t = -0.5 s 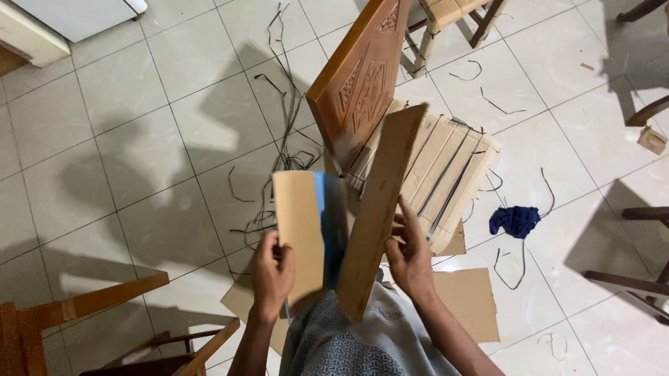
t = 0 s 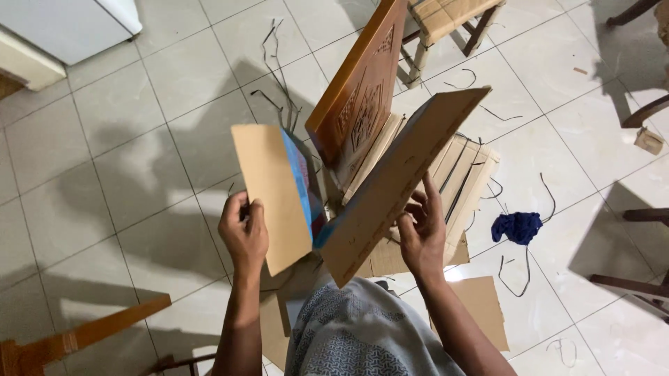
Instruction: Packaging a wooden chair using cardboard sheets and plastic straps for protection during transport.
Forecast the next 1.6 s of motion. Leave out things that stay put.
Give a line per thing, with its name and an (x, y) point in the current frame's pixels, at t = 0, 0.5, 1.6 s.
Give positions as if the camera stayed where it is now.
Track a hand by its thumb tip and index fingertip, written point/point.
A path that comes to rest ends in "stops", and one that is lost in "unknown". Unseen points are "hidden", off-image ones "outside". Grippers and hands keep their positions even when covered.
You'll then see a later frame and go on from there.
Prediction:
folded cardboard sheet with blue print: (334, 209) (335, 134) (319, 104)
left hand: (255, 203)/(256, 201) (280, 110)/(283, 107) (321, 92)/(325, 93)
right hand: (402, 214)/(428, 171) (373, 129)/(397, 94) (337, 94)/(349, 85)

